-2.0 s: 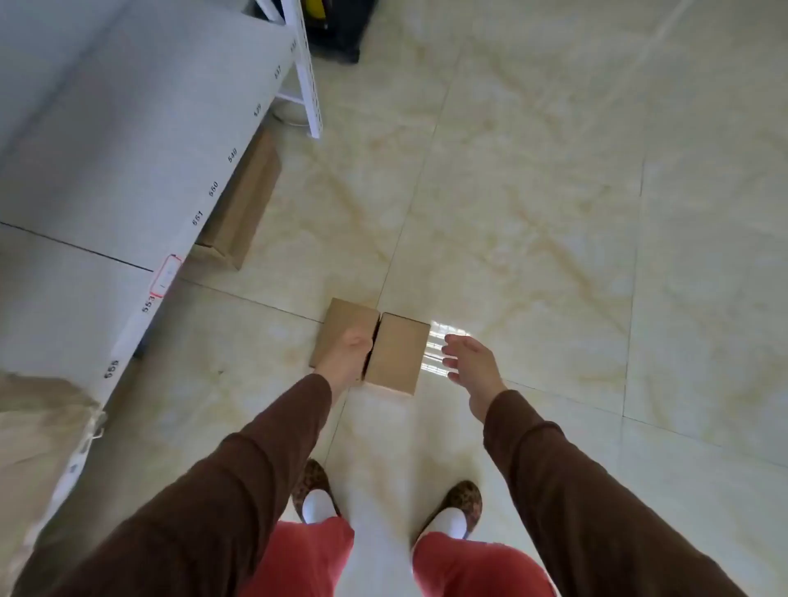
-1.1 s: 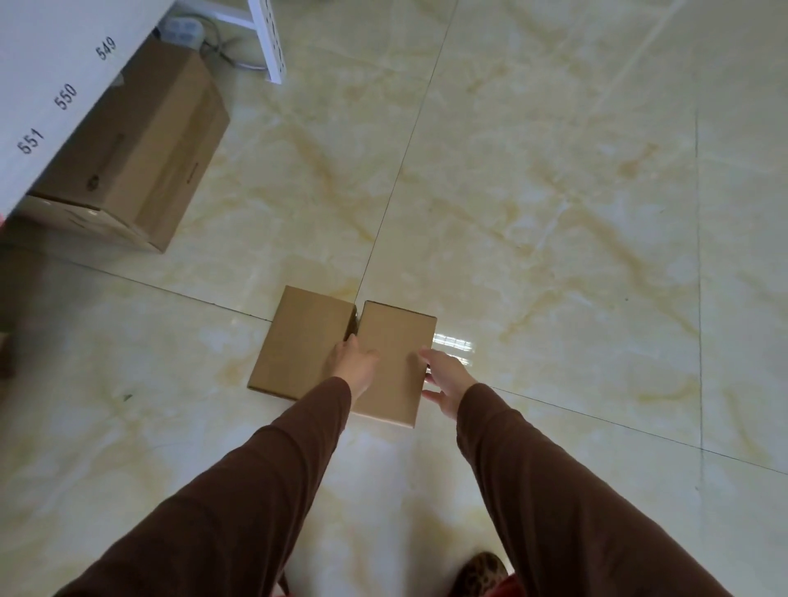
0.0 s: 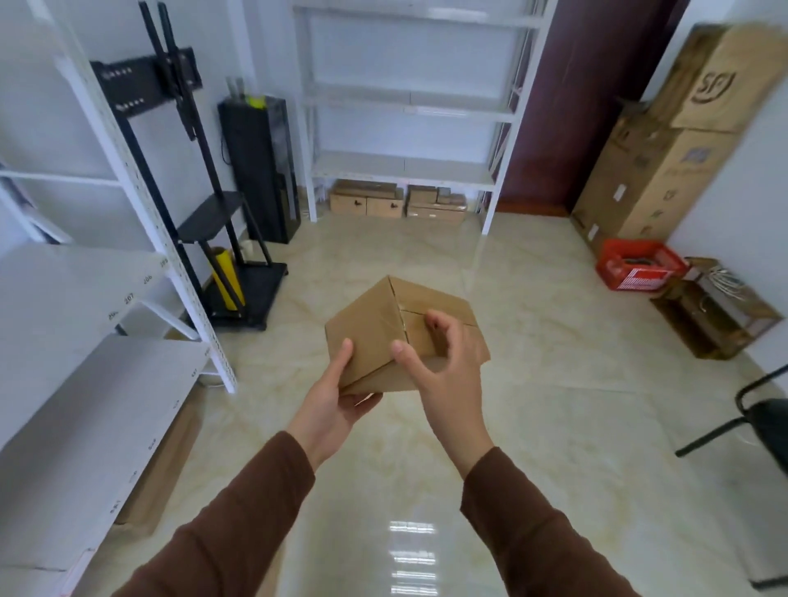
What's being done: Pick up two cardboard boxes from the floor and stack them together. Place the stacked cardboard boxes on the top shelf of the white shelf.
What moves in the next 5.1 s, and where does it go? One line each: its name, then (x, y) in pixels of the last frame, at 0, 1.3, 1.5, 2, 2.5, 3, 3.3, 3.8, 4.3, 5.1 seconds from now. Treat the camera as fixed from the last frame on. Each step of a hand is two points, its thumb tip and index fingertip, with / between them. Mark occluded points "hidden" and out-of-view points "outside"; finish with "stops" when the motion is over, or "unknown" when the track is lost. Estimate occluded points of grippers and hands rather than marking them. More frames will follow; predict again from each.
small brown cardboard box with shipping label: (404, 334) (422, 127) (406, 112) (385, 78) (370, 43) (346, 0) outside outside stops
left hand: (354, 343)/(372, 345) (413, 138)/(404, 132) (397, 123)/(387, 115) (377, 88)/(370, 78) (362, 52)/(355, 47) (338, 13)/(334, 9) outside outside outside outside
right hand: (396, 340)/(422, 314) (440, 138)/(445, 130) (419, 123)/(425, 116) (395, 89)/(401, 84) (379, 53)/(383, 48) (354, 14)/(360, 7) outside outside outside outside

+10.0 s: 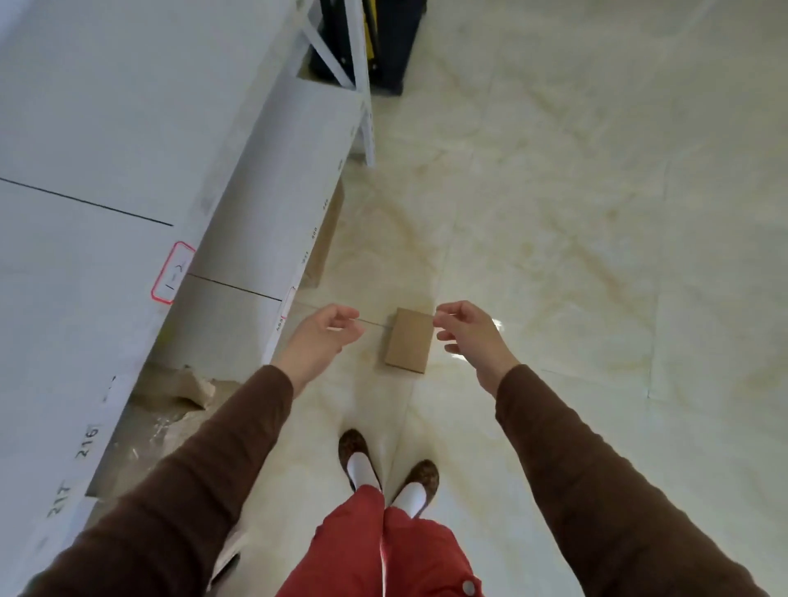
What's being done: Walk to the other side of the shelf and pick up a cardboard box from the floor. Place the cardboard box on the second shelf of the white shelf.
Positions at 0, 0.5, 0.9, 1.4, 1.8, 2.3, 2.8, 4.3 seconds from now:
small brown cardboard box with shipping label: (409, 340) (409, 340) (409, 340) (410, 333) (438, 282) (695, 10) outside outside
left hand: (360, 326)/(360, 318) (377, 348)/(376, 341) (387, 349)/(381, 342) (394, 342)/(396, 340) (409, 309)/(408, 297) (626, 53)/outside outside outside
right hand: (440, 320)/(438, 316) (431, 348)/(436, 342) (421, 352)/(429, 348) (421, 349)/(418, 344) (456, 315)/(462, 302) outside unknown

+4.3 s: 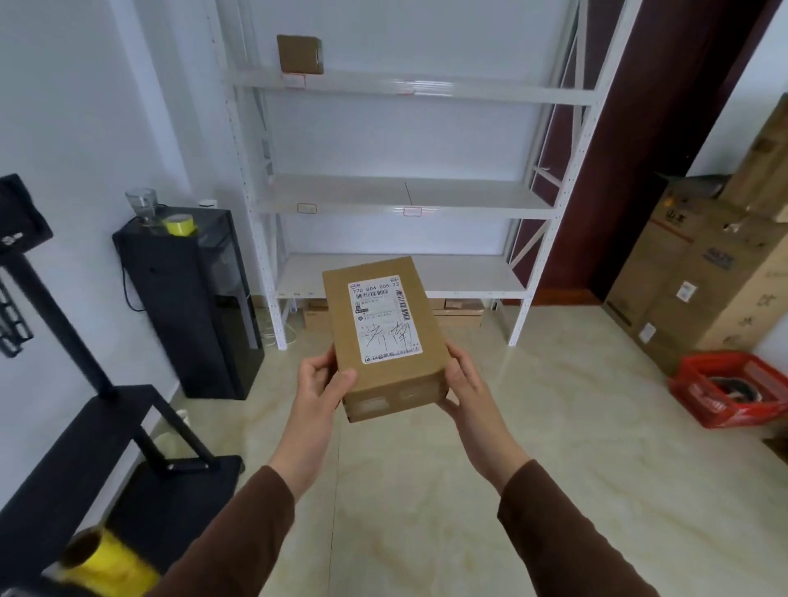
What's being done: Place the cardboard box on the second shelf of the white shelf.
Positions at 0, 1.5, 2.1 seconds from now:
small brown cardboard box with shipping label: (387, 336) (319, 165) (311, 158)
left hand: (349, 369)/(342, 355) (308, 182)/(307, 183) (298, 166)/(298, 171)
right hand: (442, 359)/(433, 336) (335, 179)/(337, 178) (326, 167)/(325, 171)

